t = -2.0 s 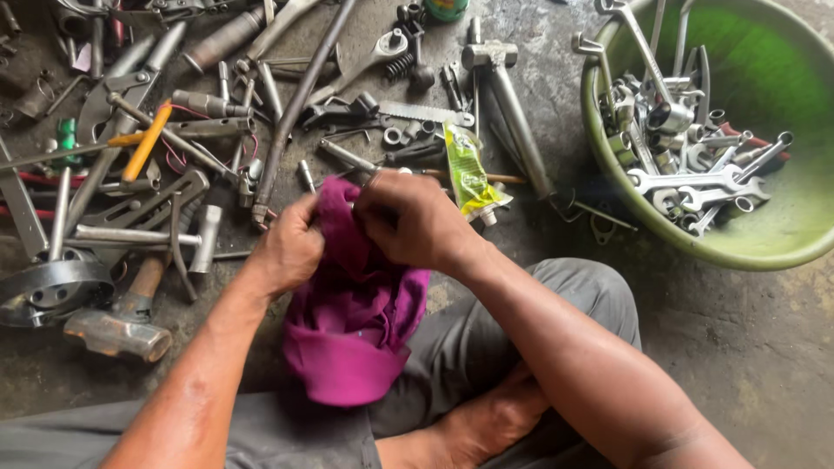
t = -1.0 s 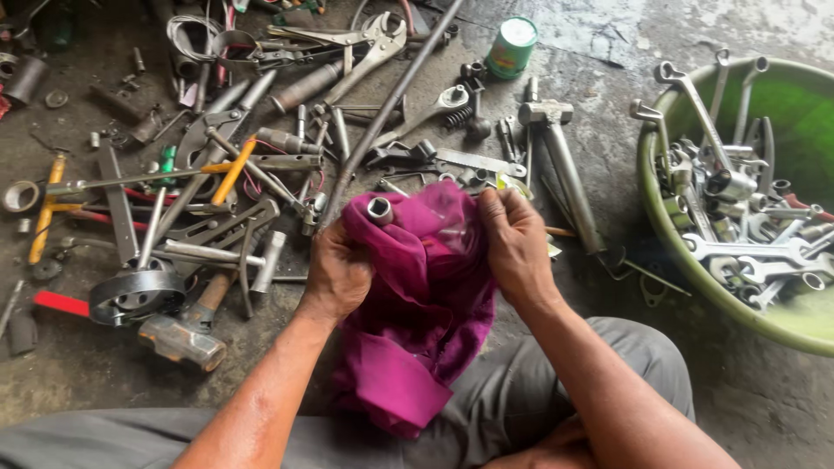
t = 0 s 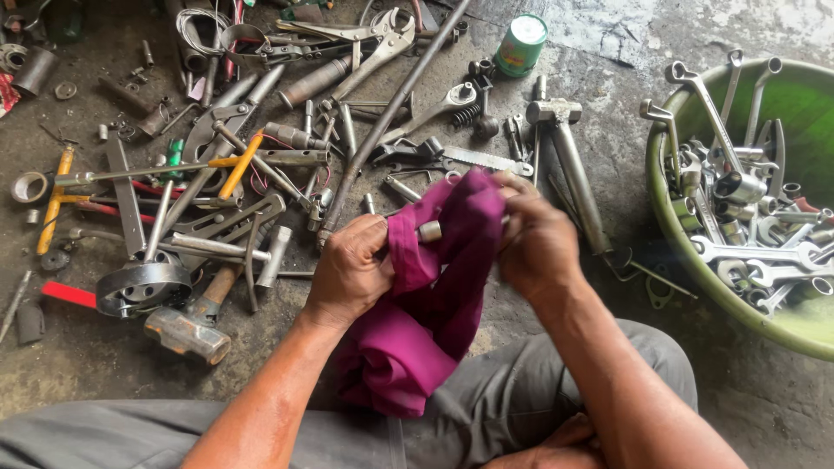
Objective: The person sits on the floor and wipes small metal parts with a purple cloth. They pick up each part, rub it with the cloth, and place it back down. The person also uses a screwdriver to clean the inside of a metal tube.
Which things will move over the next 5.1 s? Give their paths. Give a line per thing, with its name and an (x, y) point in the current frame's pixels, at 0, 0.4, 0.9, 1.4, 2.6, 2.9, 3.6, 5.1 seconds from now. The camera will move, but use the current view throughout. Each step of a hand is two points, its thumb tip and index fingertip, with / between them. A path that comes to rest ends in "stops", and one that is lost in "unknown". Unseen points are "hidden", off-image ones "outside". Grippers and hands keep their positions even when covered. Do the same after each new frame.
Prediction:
purple cloth: (424, 293) (417, 305) (408, 275) (411, 294) (449, 287) (444, 286) (430, 281) (453, 267)
small steel socket: (429, 232) (438, 216) (450, 197) (438, 226) hidden hidden hidden hidden
left hand: (416, 242)/(402, 242) (406, 233)/(410, 227) (339, 213)/(337, 187) (433, 240)/(431, 231) (477, 278)/(462, 287) (445, 240)/(437, 248) (390, 197)/(391, 194) (413, 242)/(393, 241)
right hand: (499, 193)/(488, 178) (447, 218)/(435, 221) (471, 211)/(466, 186) (448, 218)/(447, 223) (770, 176)/(731, 161) (521, 227)/(520, 199) (468, 280)/(447, 258) (543, 217)/(548, 205)

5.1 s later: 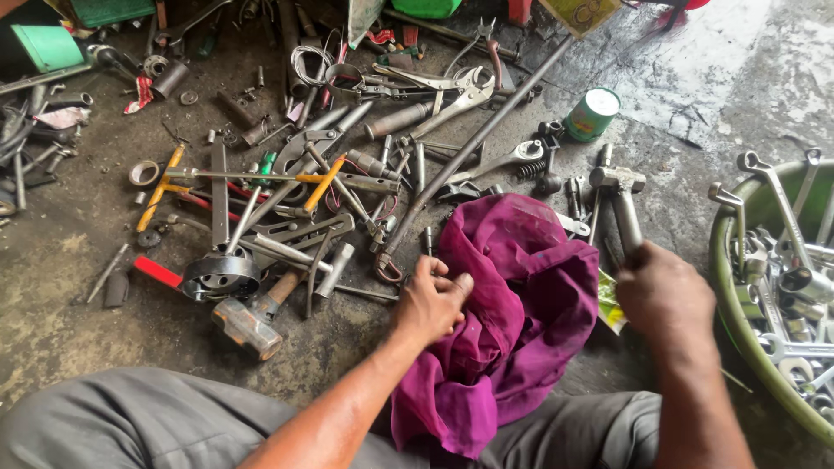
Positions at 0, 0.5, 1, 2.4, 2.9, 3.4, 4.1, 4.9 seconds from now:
purple cloth: (502, 313) (505, 318) (564, 326) (503, 331) (518, 323) (533, 318) (528, 321) (507, 321)
chrome swivel socket: (382, 231) (382, 231) hidden (488, 242) (473, 207) (460, 225) (495, 263) (507, 245)
left hand: (468, 281)/(448, 276) (491, 278)/(480, 263) (400, 232)/(401, 220) (482, 240)/(489, 232) (457, 222)/(461, 204) (447, 234)/(468, 215) (473, 266)/(493, 267) (472, 249)/(481, 239)
right hand: (599, 280)/(604, 270) (581, 282)/(569, 253) (636, 258)/(624, 239) (513, 260)/(506, 246) (577, 231)/(566, 240) (615, 224)/(588, 221) (591, 220)/(576, 213) (543, 237)/(530, 221)

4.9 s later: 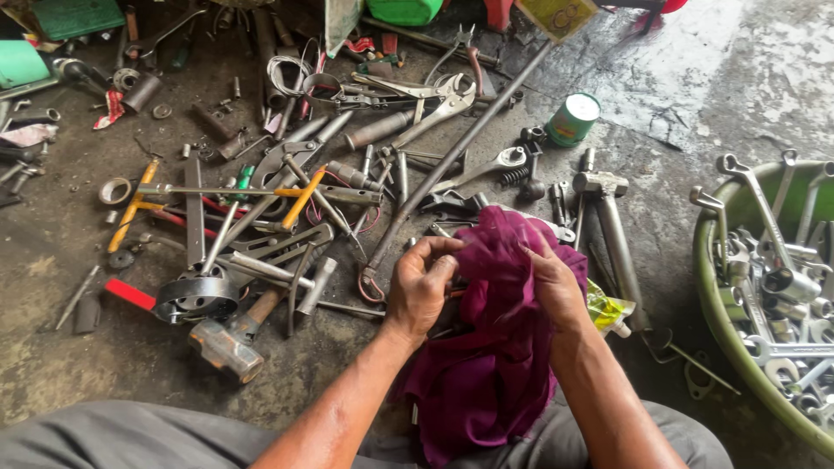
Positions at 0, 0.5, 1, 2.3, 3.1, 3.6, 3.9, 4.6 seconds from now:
purple cloth: (493, 332) (492, 335) (488, 340) (508, 342) (507, 343) (500, 348) (503, 353) (502, 343)
chrome swivel socket: (490, 256) (497, 243) hidden (475, 275) (463, 266) (457, 260) (458, 257) (448, 252)
left hand: (455, 260)/(464, 249) (467, 273)/(478, 238) (476, 268)/(482, 250) (481, 279)/(477, 249) (442, 270)/(464, 237) (448, 274)/(473, 242) (461, 267)/(467, 243) (458, 261)/(459, 238)
right hand: (527, 246)/(513, 230) (517, 242)/(496, 219) (512, 243)/(498, 233) (511, 241)/(501, 233) (462, 287)/(464, 268) (496, 264)/(487, 260) (476, 276)/(477, 256) (470, 272)/(473, 254)

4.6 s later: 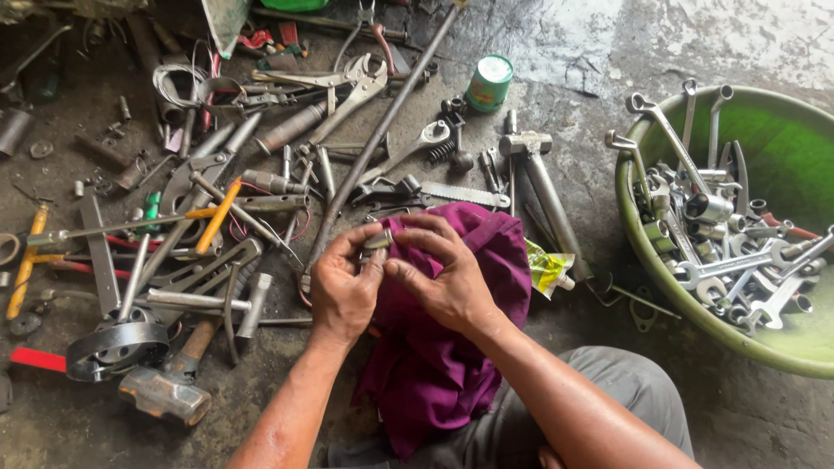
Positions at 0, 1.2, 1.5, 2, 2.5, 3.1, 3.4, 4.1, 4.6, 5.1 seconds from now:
chrome swivel socket: (377, 244) (389, 263) (376, 261) (386, 258) (377, 263) (379, 268) (393, 270) (375, 270) (425, 267) (385, 271)
left hand: (389, 250)/(386, 226) (403, 256)/(397, 250) (373, 245)/(389, 252) (401, 260)/(393, 250) (385, 260)/(384, 258) (379, 242)/(393, 264) (399, 272)/(406, 263) (383, 275)/(391, 266) (415, 269)/(414, 263) (394, 279)/(393, 271)
right hand: (401, 260)/(401, 241) (411, 262)/(408, 250) (417, 267)/(392, 249) (418, 259)/(416, 253) (404, 282)/(400, 270) (415, 282)/(402, 276) (413, 267)/(413, 269) (410, 289)/(394, 279) (436, 262)/(439, 256) (417, 286)/(413, 276)

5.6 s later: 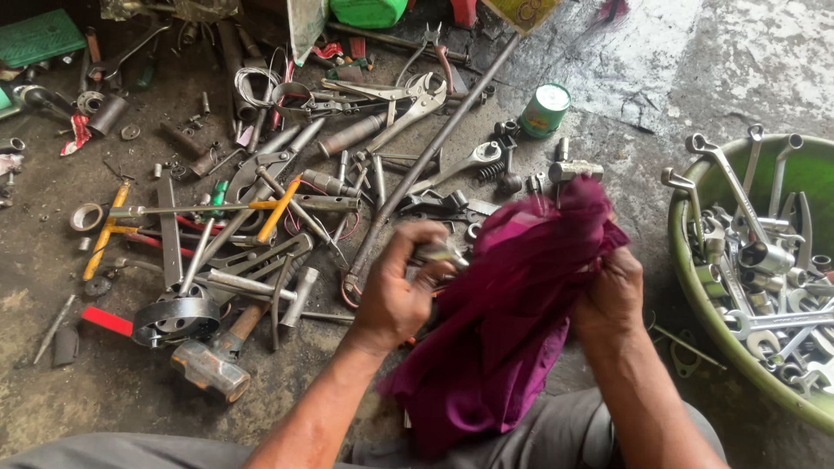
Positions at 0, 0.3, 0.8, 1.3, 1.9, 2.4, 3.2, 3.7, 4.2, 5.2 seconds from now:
purple cloth: (508, 313) (475, 328) (480, 324) (477, 323) (478, 332) (476, 327) (487, 333) (478, 335) (474, 349) (485, 296)
chrome swivel socket: (437, 254) (437, 246) (443, 258) (429, 243) (424, 240) (436, 252) (455, 267) (467, 276) (757, 231) hidden
left hand: (456, 265)/(450, 240) (452, 258)/(446, 229) (458, 266)/(461, 251) (437, 249)/(440, 234) (441, 261)/(440, 229) (449, 254)/(451, 240) (472, 285)/(477, 280) (470, 278)/(470, 234) (479, 321)/(481, 314) (256, 174)/(269, 166)
right hand: (568, 235)/(555, 226) (512, 243)/(506, 229) (488, 264)/(479, 257) (503, 268)/(486, 244) (474, 268)/(471, 243) (483, 266)/(481, 263) (483, 265)/(472, 263) (457, 283)/(447, 270) (737, 209)/(687, 197) (570, 290)/(535, 291)

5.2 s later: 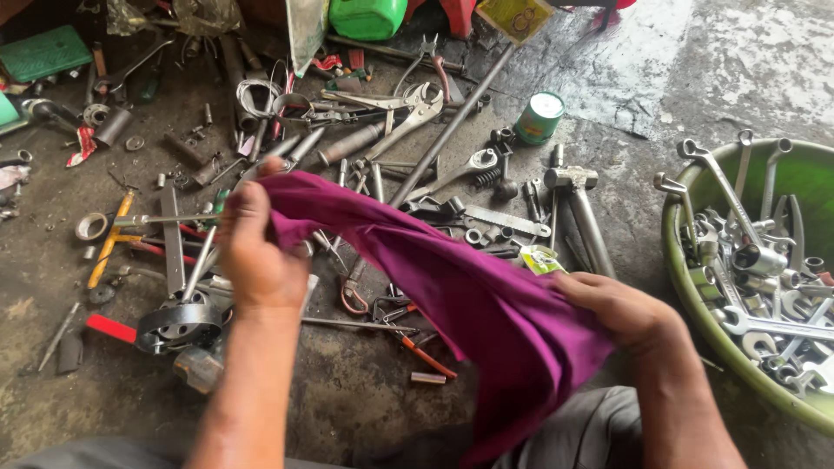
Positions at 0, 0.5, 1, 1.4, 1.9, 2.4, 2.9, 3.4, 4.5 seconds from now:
purple cloth: (482, 300) (586, 285) (529, 327) (471, 302) (483, 315) (512, 340) (575, 285) (597, 284) (575, 277)
left hand: (258, 182)/(271, 174) (412, 241)/(404, 223) (453, 312)/(469, 288) (445, 275)/(453, 249) (459, 287)/(469, 271) (451, 357)/(481, 338) (469, 292)/(469, 282) (421, 267)/(419, 272) (345, 165)/(338, 164)
right hand: (566, 294)/(533, 295) (596, 227)/(607, 212) (585, 269)/(578, 258) (535, 272)/(539, 293) (581, 274)/(571, 247) (539, 296)/(525, 305) (576, 246)/(573, 228) (593, 243)/(589, 224) (582, 253)/(582, 240)

